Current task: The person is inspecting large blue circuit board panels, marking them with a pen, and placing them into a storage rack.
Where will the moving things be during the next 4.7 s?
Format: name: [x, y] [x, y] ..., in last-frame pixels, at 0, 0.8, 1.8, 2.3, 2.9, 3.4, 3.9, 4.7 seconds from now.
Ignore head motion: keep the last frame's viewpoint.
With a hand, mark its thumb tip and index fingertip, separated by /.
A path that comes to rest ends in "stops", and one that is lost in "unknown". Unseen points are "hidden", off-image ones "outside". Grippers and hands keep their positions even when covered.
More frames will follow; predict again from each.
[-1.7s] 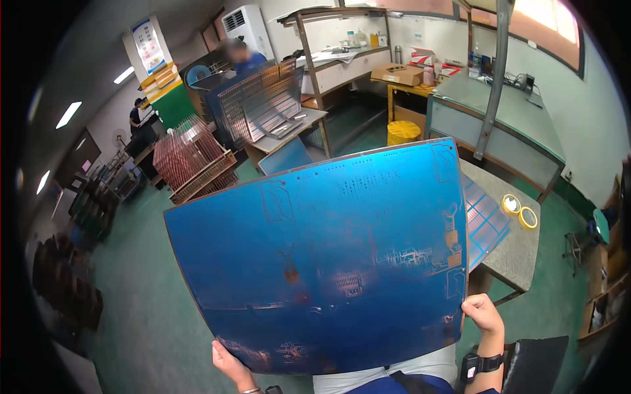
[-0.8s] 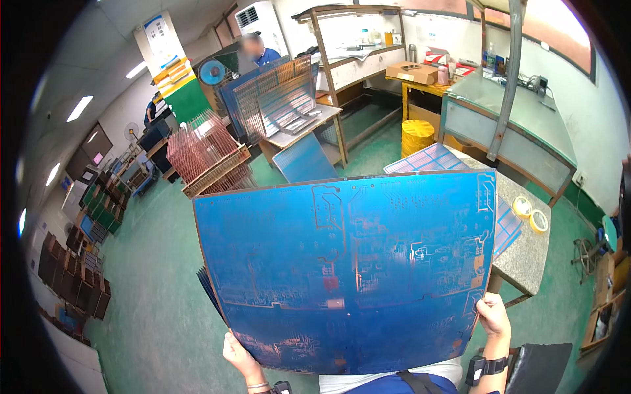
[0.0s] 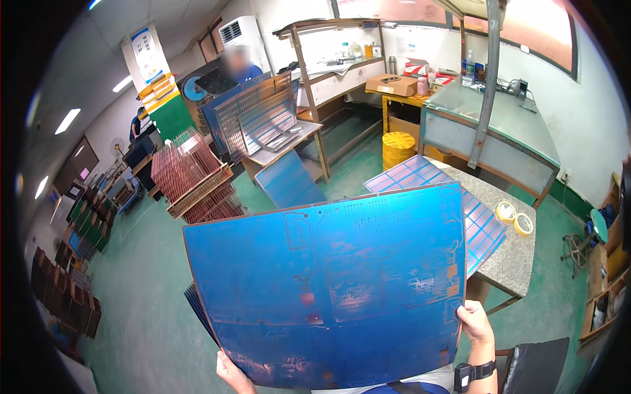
large blue circuit board panel: [330, 295] [309, 237] [363, 252] [369, 244] [358, 248] [303, 273] [347, 286] [335, 274]
left hand: [218, 352]/[232, 350] [242, 351]/[253, 325] [305, 362]/[309, 349] [310, 362]/[314, 349] [262, 340]/[267, 328] [221, 323]/[214, 312] [262, 338]/[264, 316] [259, 341]/[267, 321]
right hand: [458, 307]/[449, 309] [430, 281]/[420, 272] [468, 258]/[459, 252] [469, 263]/[463, 257] [460, 260]/[453, 253] [437, 217]/[434, 203] [457, 238]/[440, 229] [449, 267]/[441, 273]

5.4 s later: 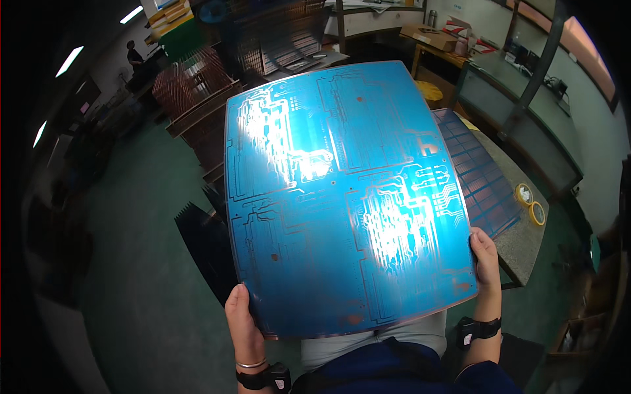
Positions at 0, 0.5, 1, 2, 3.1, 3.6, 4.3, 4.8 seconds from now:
large blue circuit board panel: [340, 195] [342, 200] [340, 201] [289, 171] [290, 178] [301, 185] [308, 200] [308, 201]
left hand: [240, 284]/[256, 288] [232, 291]/[246, 288] [229, 293]/[242, 295] [191, 310]/[198, 298] unknown
right hand: [473, 233]/[462, 234] [467, 239]/[455, 239] [465, 243]/[451, 242] [430, 280]/[433, 244] [430, 282]/[430, 246] [429, 280]/[429, 247] [427, 280]/[425, 252] [428, 279]/[425, 251]

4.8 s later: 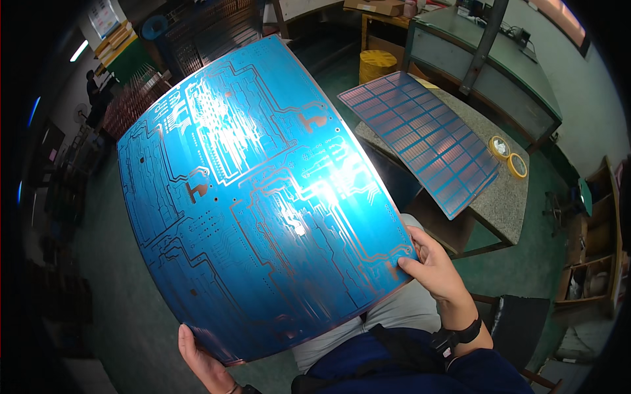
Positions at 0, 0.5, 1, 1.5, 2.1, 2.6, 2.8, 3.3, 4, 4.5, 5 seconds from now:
large blue circuit board panel: [252, 202] [257, 203] [258, 205] [259, 208] [262, 208] [254, 226] [253, 233] [246, 235] [251, 221] [255, 208] [234, 222]
right hand: [400, 261]/[392, 231] [399, 265]/[393, 231] [398, 264]/[393, 231] [401, 265]/[393, 234] [398, 263]/[393, 231] [372, 269]/[368, 246] [369, 268]/[363, 255] [365, 232]/[357, 246] [326, 42]/[325, 49] [272, 65]/[268, 63] [246, 63]/[244, 63]

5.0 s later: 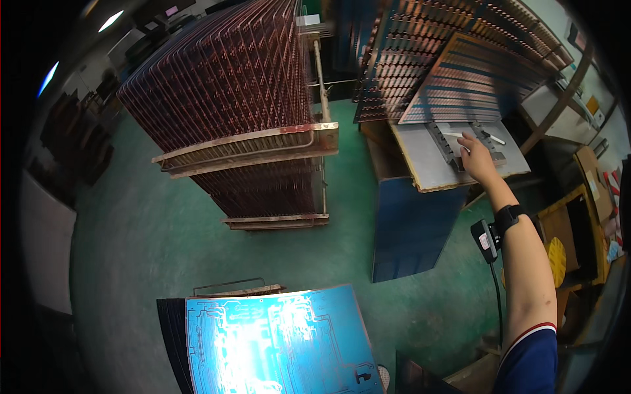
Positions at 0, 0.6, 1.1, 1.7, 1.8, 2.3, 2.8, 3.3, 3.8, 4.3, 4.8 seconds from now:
large blue circuit board panel: [281, 350] [301, 372] outside outside outside outside stops
white pen: [456, 135] [472, 117] [498, 337] hidden hidden hidden hidden hidden hidden hidden hidden
right hand: [462, 149]/[459, 141] [475, 124]/[476, 113] unknown

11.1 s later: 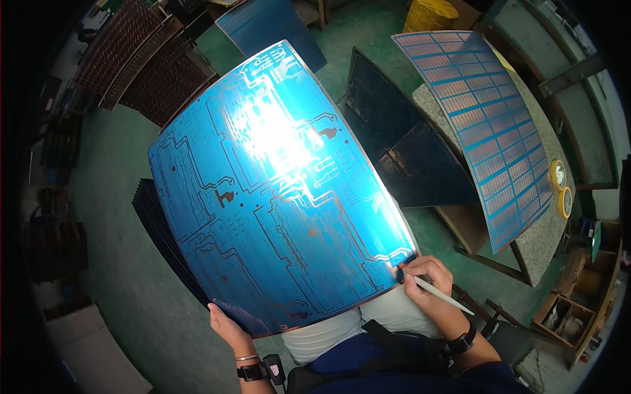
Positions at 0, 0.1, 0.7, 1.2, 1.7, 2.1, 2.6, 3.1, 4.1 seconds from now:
large blue circuit board panel: [264, 196] [264, 197] [260, 192] [245, 187] [257, 205] [263, 199] [272, 174] [236, 163] [234, 98]
white pen: [440, 294] [444, 293] [529, 258] [550, 210] [543, 202] [544, 201] [552, 211] [559, 223] [559, 223]
left hand: [209, 304]/[223, 298] [209, 305]/[223, 299] [205, 311]/[219, 302] [200, 319]/[214, 308] [207, 315]/[217, 305] [216, 305]/[229, 299] [219, 292]/[234, 291] [207, 308]/[214, 297] [168, 345]/[171, 309]
right hand: [405, 275]/[412, 273] [409, 277]/[414, 273] [528, 234]/[527, 217] [540, 221]/[542, 227] [533, 218]/[540, 209] [535, 216]/[542, 207] [542, 159]/[548, 143] [400, 175]/[401, 148] [426, 154]/[394, 139]

